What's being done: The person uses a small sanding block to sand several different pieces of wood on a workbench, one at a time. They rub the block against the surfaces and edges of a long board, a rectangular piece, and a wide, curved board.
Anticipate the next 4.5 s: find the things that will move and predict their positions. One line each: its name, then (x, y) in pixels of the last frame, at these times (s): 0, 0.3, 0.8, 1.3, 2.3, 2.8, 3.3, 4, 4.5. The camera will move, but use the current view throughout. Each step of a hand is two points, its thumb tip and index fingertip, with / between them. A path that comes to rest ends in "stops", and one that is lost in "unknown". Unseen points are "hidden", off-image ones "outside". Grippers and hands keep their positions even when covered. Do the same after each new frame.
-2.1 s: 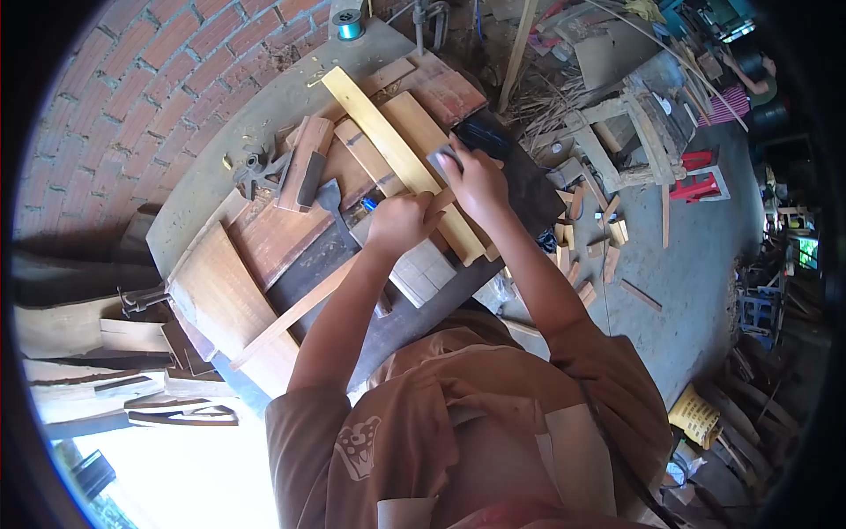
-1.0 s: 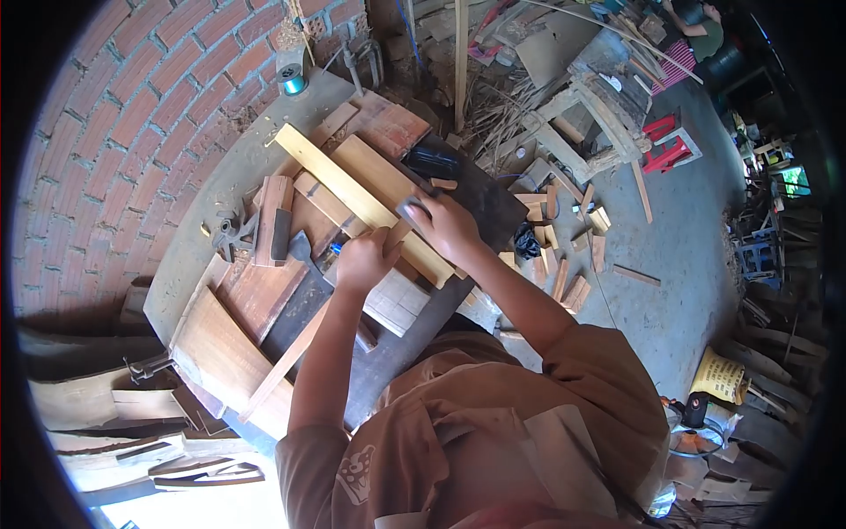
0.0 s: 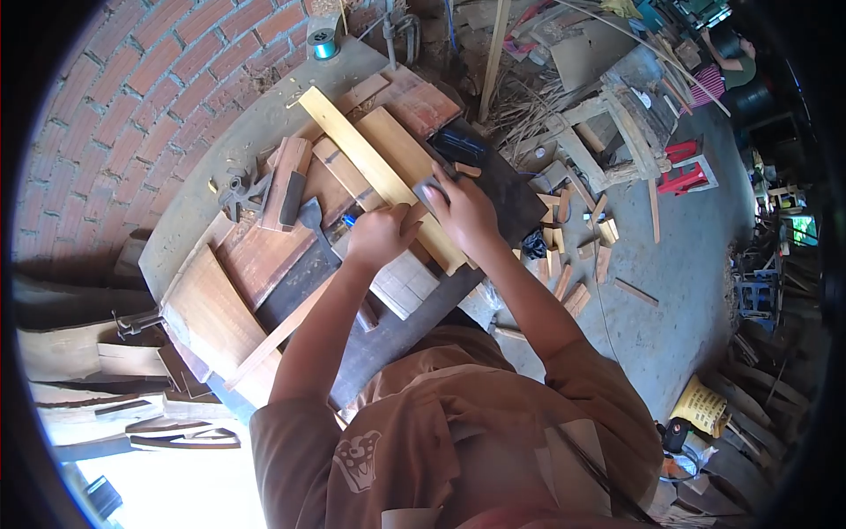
small grey sanding block: (432, 192) (438, 203) (439, 200) (429, 191) (420, 172) (405, 162) (407, 164) (427, 175) (421, 179)
long reddish-brown wooden board: (324, 291) (323, 289) (326, 288) (326, 293) (413, 200) stops
right hand: (427, 192)/(434, 169) (435, 207)/(443, 180) (437, 199)/(442, 176) (429, 189)/(435, 168) (420, 172)/(421, 151) (406, 163)/(410, 142) (405, 161)/(410, 141) (422, 177)/(427, 156) (415, 178)/(418, 152)

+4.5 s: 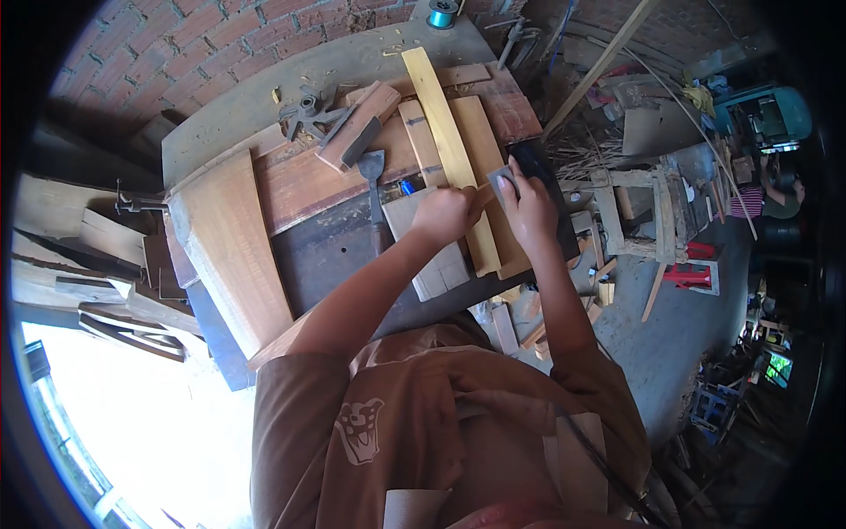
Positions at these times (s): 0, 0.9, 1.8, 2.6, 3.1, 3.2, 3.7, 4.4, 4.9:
small grey sanding block: (501, 181) (493, 181) (487, 155) (521, 258) (530, 261) (529, 261) (523, 252) (503, 196) (492, 195)
long reddish-brown wooden board: (484, 196) (480, 198) (482, 192) (474, 195) (413, 240) (415, 237) (380, 238) (359, 240) (363, 236)
left hand: (478, 212)/(467, 203) (480, 212)/(467, 204) (478, 210)/(466, 200) (478, 211)/(468, 190) (461, 188)/(455, 179) (461, 189)/(456, 177) (465, 221)/(449, 173) (476, 229)/(465, 182) (476, 229)/(465, 185)
right hand: (499, 178)/(508, 156) (487, 186)/(501, 162) (488, 153)/(495, 135) (525, 256)/(528, 245) (534, 259)/(540, 243) (534, 260)/(539, 243) (527, 250)/(532, 233) (503, 198)/(511, 180) (490, 203)/(503, 181)

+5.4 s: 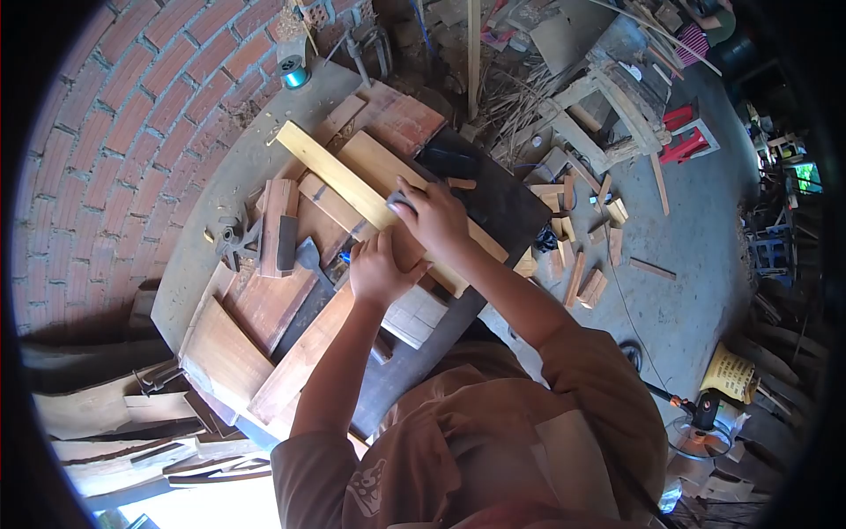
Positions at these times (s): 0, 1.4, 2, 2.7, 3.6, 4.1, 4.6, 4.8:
small grey sanding block: (400, 204) (399, 196) (422, 226) (392, 195) (433, 235) (427, 222) (479, 269) (492, 271)
right hand: (397, 210)/(401, 181) (402, 198)/(405, 174) (418, 224)/(419, 197) (393, 199)/(396, 173) (426, 226)/(428, 204) (425, 227)/(429, 207) (480, 268)/(479, 247) (495, 261)/(495, 240)

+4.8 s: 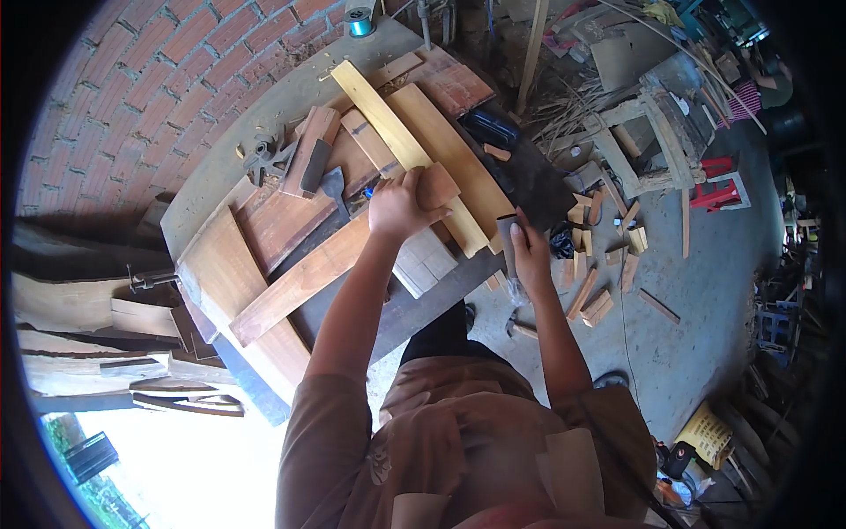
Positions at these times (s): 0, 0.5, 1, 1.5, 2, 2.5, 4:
small grey sanding block: (509, 238) (510, 248) (520, 245) (468, 171) (460, 174) (445, 145) (546, 273)
long reddish-brown wooden board: (340, 254) (334, 261) (321, 257) (329, 253) (325, 254) (326, 253) (341, 285)
left hand: (442, 213)/(419, 172) (444, 219)/(417, 182) (437, 188)/(423, 190) (439, 206)/(416, 195) (435, 205)/(415, 197) (436, 204)/(417, 197) (344, 282)/(294, 247)
right hand: (514, 227)/(518, 209) (512, 249)/(517, 219) (521, 248)/(530, 218) (469, 169)/(474, 143) (456, 170)/(464, 149) (442, 143)/(453, 124) (548, 268)/(556, 246)

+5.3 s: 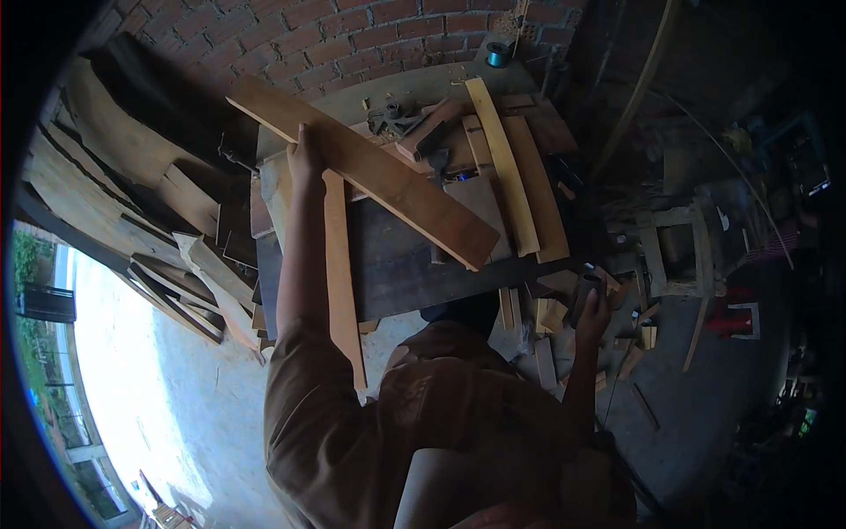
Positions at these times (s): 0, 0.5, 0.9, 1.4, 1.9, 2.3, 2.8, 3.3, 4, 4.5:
small grey sanding block: (583, 295) (583, 305) (578, 307) (564, 281) (556, 267) (564, 249) (541, 196) stops
long reddish-brown wooden board: (370, 169) (467, 165) (455, 216) (459, 219) (457, 220) (433, 222) (434, 221) (434, 219) (443, 215) (440, 216)
left hand: (299, 122)/(311, 127) (464, 163)/(459, 142) (471, 213)/(462, 201) (469, 213)/(452, 201) (539, 240)/(541, 197) (519, 235)/(515, 194) stops
right hand: (591, 293)/(601, 279) (585, 301)/(599, 286) (581, 302)/(596, 289) (564, 280)/(578, 264) (561, 263)/(570, 252) (569, 244)/(579, 233) (541, 196)/(550, 185) (533, 201)/(545, 184) stops

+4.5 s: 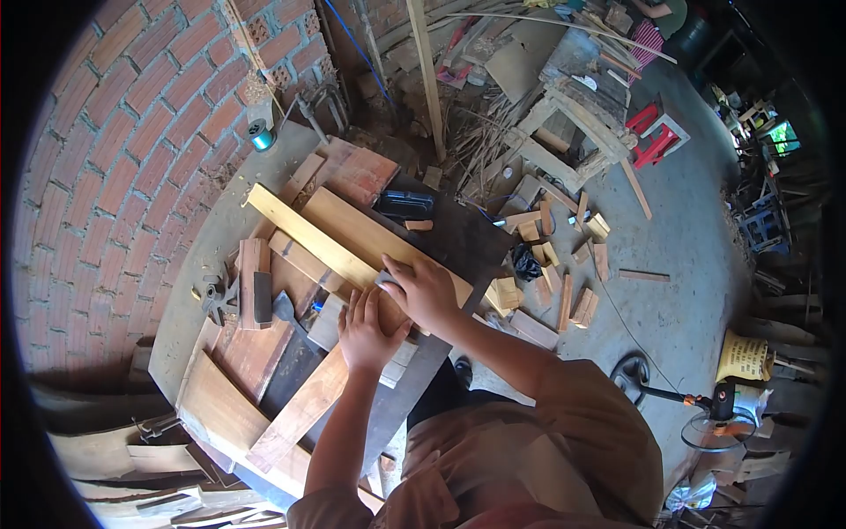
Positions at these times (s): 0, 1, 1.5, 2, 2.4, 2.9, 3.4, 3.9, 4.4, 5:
small grey sanding block: (387, 280) (386, 277) (413, 301) (416, 292) (413, 297) (415, 299) (416, 298) (402, 303) (383, 289) (379, 262)
right hand: (388, 287)/(387, 256) (389, 282)/(387, 253) (411, 306)/(411, 276) (415, 300)/(417, 272) (407, 299)/(404, 269) (411, 304)/(412, 275) (413, 305)/(417, 275) (399, 313)/(399, 284) (383, 294)/(385, 265) (379, 266)/(382, 239)

